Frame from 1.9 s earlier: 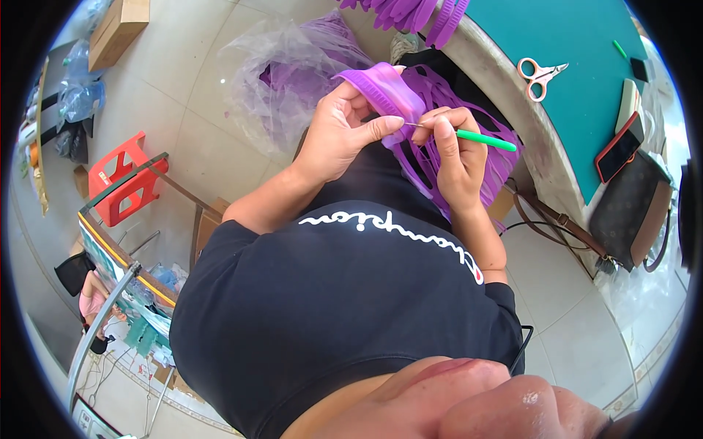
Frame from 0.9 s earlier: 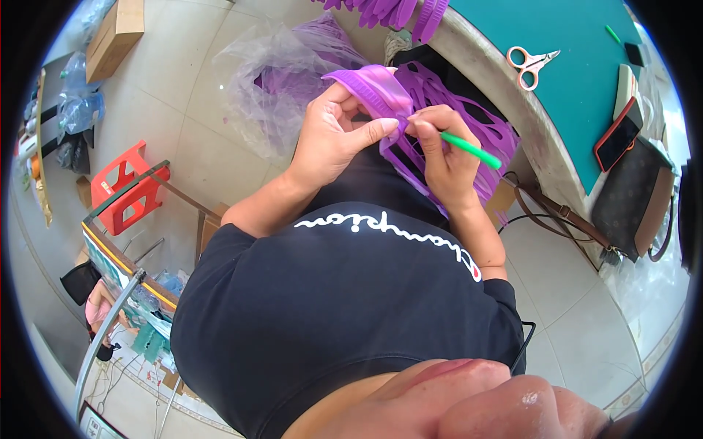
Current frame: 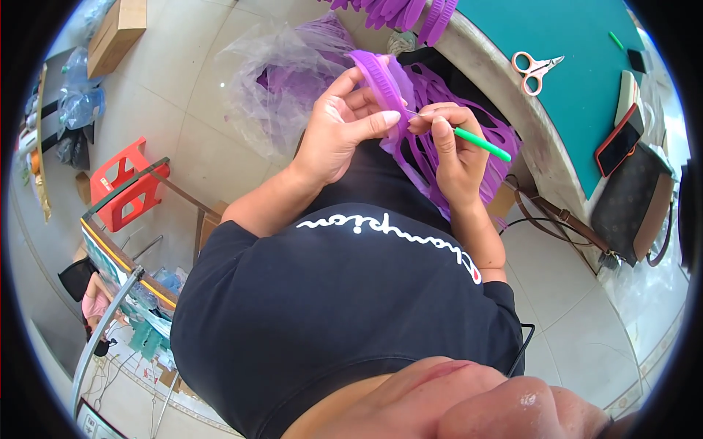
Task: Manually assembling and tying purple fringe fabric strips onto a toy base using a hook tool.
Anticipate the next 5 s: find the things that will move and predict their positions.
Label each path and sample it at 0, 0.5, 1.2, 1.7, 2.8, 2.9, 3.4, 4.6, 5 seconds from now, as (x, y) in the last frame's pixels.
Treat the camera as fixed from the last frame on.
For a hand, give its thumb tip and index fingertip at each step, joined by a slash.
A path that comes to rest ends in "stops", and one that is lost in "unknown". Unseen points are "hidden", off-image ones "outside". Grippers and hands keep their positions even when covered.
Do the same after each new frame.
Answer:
green-handled hook tool: (470, 137) (462, 144) (453, 136) (466, 176) (493, 140) (463, 137) (491, 130) (481, 127) (496, 130)
purple rubber strap piece: (390, 99) (387, 98) (389, 112) (397, 107) (392, 106) (393, 105) (406, 126) (409, 120) (394, 134)
left hand: (395, 113)/(387, 68) (398, 119)/(381, 62) (398, 140)/(381, 71) (401, 123)/(393, 64) (394, 122)/(389, 69) (397, 122)/(396, 73) (367, 143)/(390, 132) (399, 143)/(394, 79) (345, 194)/(378, 139)
right hand: (440, 122)/(429, 117) (426, 122)/(422, 120) (411, 126)/(423, 124) (477, 165)/(429, 151) (473, 119)/(467, 144) (415, 121)/(448, 127) (456, 111)/(472, 119) (448, 92)/(469, 112) (473, 89)/(479, 107)

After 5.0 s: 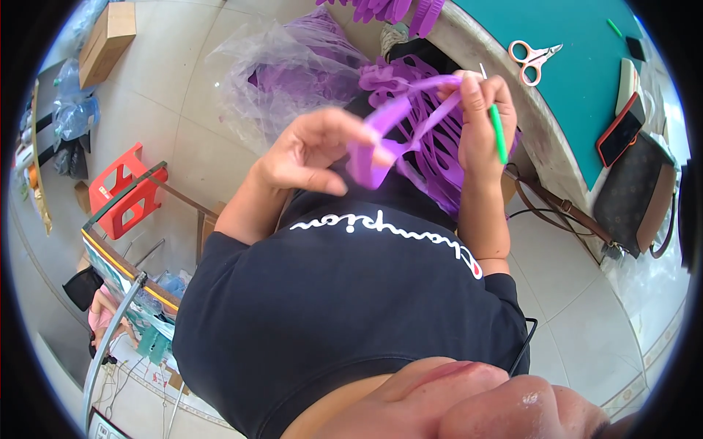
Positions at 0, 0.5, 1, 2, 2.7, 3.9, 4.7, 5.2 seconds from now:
green-handled hook tool: (495, 123) (450, 130) (460, 138) (461, 137) (519, 130) (423, 154) (420, 155) (469, 140)
purple rubber strap piece: (390, 132) (377, 110) (386, 104) (389, 108) (386, 113) (364, 88) (365, 86) (363, 94)
left hand: (341, 197)/(372, 140) (340, 94)/(325, 35) (398, 113)/(406, 114) (394, 108)/(399, 100) (382, 138)/(391, 130) (375, 97)/(364, 51) (375, 98)/(363, 52) (369, 105)/(350, 53)
right hand: (470, 81)/(477, 99) (401, 113)/(430, 118) (436, 102)/(435, 96) (424, 122)/(425, 116) (501, 109)/(503, 102) (393, 122)/(398, 116) (391, 121)/(396, 115) (418, 118)/(420, 114)

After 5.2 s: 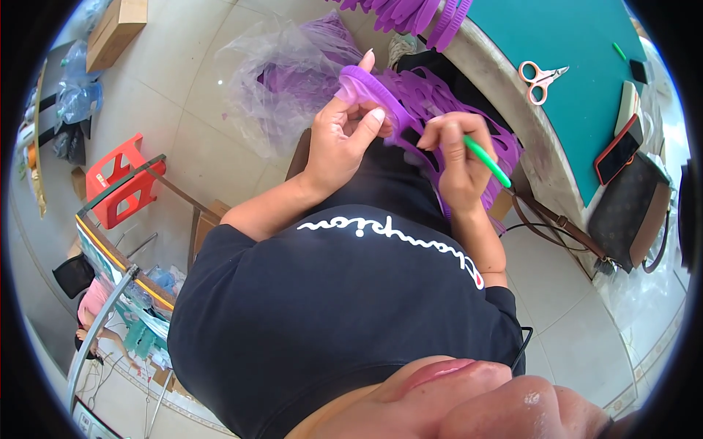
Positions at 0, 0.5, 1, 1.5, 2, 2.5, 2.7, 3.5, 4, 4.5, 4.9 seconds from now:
green-handled hook tool: (477, 151) (443, 133) (530, 210) (469, 156) (497, 209) (510, 238) (519, 279) (519, 216) (551, 264) (466, 195) (434, 186)
purple rubber strap piece: (382, 99) (379, 98) (433, 172) (422, 145) hidden hidden hidden hidden hidden hidden hidden
bunch of purple rubber straps: (461, 119) (461, 119) (461, 119) (461, 119) (461, 119) (475, 188) (483, 245) outside (461, 196) (418, 184) (363, 198)
left hand: (383, 111)/(368, 59) (394, 119)/(375, 62) (328, 96)/(334, 91) (292, 85)/(285, 72) (457, 398)/(454, 396) (339, 398)/(337, 412) (502, 228)/(543, 197) unknown
right hand: (429, 127)/(432, 124) (403, 118)/(427, 120) (502, 223)/(516, 212) (443, 128)/(470, 139) (501, 201)/(492, 208) (522, 207)/(518, 224) (543, 234)/(537, 258) (509, 180)/(520, 194) (523, 240)/(544, 248) (419, 179)/(453, 184) (392, 152)/(420, 171)

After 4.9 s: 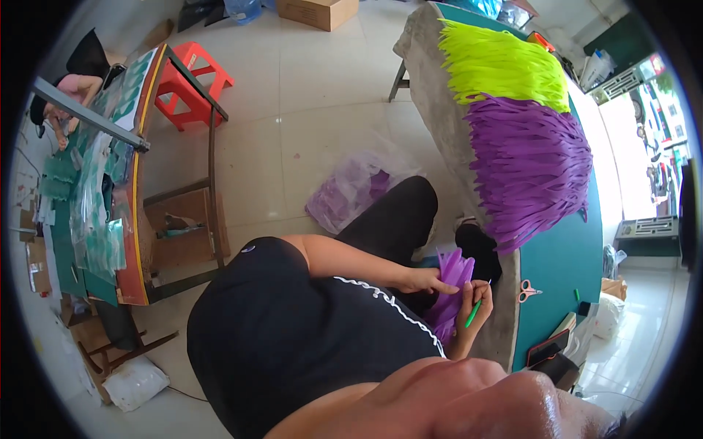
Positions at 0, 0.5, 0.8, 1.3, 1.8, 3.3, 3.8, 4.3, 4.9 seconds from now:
green-handled hook tool: (476, 309) (473, 322) (476, 337) (451, 343) (450, 357) (468, 365) (463, 349) (448, 347) (482, 356)
bunch of purple rubber straps: (448, 294) (442, 304) (438, 323) (419, 331) (422, 347) (425, 316) (425, 321) (426, 318) (424, 327)
left hand: (456, 287)/(458, 288) (452, 301)/(460, 298) (446, 305)/(455, 298) (439, 327)/(455, 307) (435, 332)/(446, 322) (444, 309)/(448, 299) (441, 320)/(444, 313) (438, 320)/(441, 315) (439, 322)/(437, 320)
right hand: (467, 284)/(474, 299) (467, 299)/(468, 314) (465, 312)/(471, 327) (450, 313)/(453, 331) (455, 330)/(453, 346) (485, 340)/(477, 334) (460, 334)/(453, 327) (457, 330)/(454, 328) (478, 335)/(474, 330)

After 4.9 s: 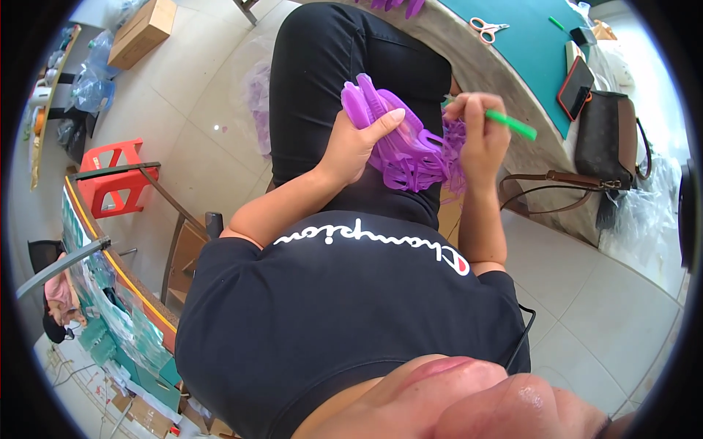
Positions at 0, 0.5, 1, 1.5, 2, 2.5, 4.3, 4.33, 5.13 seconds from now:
green-handled hook tool: (501, 120) (436, 161) (434, 158) (465, 125) (590, 132) hidden (453, 59) (454, 58) (478, 87)
bunch of purple rubber straps: (398, 137) (389, 135) (391, 136) (402, 141) (399, 141) (407, 148) (378, 70) (382, 70) (403, 85)
left hand: (402, 116)/(403, 117) (395, 110)/(395, 105) (396, 111)/(398, 112) (406, 121)/(403, 119) (381, 99)/(381, 97) (422, 140)/(428, 122) (376, 50)/(382, 45) (380, 51)/(384, 46) (403, 80)/(395, 63)
right hand: (469, 98)/(460, 96) (412, 131)/(414, 126) (414, 133)/(416, 129) (426, 117)/(433, 115) (634, 216)/(628, 205) unknown

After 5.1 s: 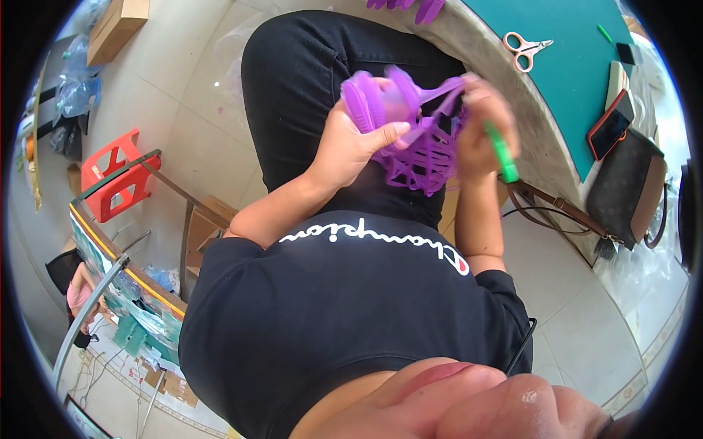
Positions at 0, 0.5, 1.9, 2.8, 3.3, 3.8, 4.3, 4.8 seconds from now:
green-handled hook tool: (498, 145) (551, 108) (539, 162) (598, 155) (642, 152) (548, 35) (540, 56) (566, 95)
bunch of purple rubber straps: (404, 132) (397, 130) (415, 142) (448, 162) (461, 128) (444, 133) (424, 119) (400, 107)
pink-handled scissors: (525, 50) (525, 50) (525, 50) (525, 50) (525, 50) (528, 50) (531, 50) (559, 80)
left hand: (405, 125)/(396, 92) (407, 113)/(411, 114) (410, 114)/(413, 105) (426, 123)/(440, 112) (489, 135)/(465, 68) (467, 112)/(463, 102) (430, 90)/(431, 81) (409, 84)/(411, 78)
right hand: (481, 98)/(482, 94) (505, 91)/(500, 87) (511, 156)/(529, 159) unknown

